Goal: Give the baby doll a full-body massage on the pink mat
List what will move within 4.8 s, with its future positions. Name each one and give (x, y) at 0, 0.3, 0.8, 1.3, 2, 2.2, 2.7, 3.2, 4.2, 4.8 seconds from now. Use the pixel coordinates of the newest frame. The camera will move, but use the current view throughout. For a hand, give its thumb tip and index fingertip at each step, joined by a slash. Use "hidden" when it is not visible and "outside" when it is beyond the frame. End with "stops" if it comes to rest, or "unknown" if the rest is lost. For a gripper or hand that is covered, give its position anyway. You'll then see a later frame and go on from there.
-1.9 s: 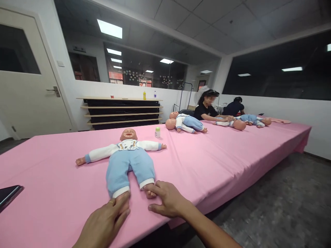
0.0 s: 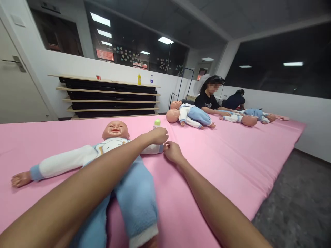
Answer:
baby doll in blue and white outfit: (115, 169) (112, 171) (112, 172) (112, 172) (113, 173) (113, 174) (110, 172) (110, 171) (118, 172) (122, 171)
left hand: (168, 137)/(165, 140) (164, 140)/(162, 145) (164, 144)/(162, 147) (164, 145)/(162, 148) (164, 146)/(162, 147) (164, 146)/(162, 147) (165, 145)/(162, 147) (164, 146)/(162, 148) (165, 140)/(163, 145) (166, 146)/(164, 146)

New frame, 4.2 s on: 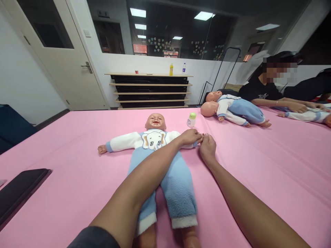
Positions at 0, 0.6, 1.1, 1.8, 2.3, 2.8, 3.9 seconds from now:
left hand: (201, 136)/(198, 140) (202, 142)/(199, 141) (198, 147)/(197, 143) (195, 145)/(196, 143) (197, 144)/(195, 143) (200, 142)/(196, 142) (153, 128)/(158, 117)

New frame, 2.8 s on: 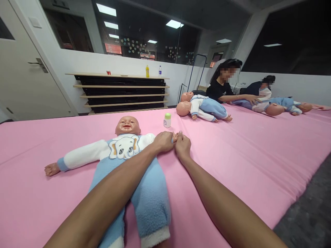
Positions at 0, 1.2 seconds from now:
baby doll in blue and white outfit: (126, 165) (128, 159)
left hand: (176, 142)/(173, 142) (120, 133)/(126, 121)

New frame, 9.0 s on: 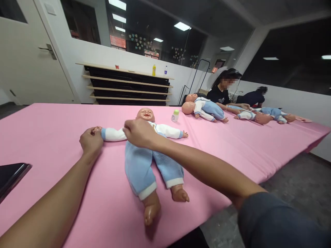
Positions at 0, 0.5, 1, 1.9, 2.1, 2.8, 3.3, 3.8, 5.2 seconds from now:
baby doll in blue and white outfit: hidden (146, 143) (171, 153) (156, 146) (153, 144) (152, 135) stops

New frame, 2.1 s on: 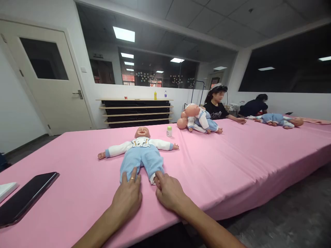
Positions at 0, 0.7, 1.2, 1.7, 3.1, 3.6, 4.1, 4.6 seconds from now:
baby doll in blue and white outfit: (141, 152) (142, 146) (141, 145) stops
left hand: (138, 188)/(141, 173) (140, 176)/(144, 165) (157, 158)/(160, 152) (159, 161)/(165, 160) (157, 159)/(160, 169) stops
right hand: (163, 185)/(158, 179) (156, 177)/(153, 168) (159, 167)/(159, 158) (162, 164)/(156, 162) (162, 163)/(155, 161) (161, 164)/(156, 165) (159, 165)/(157, 161) (158, 167)/(156, 160)

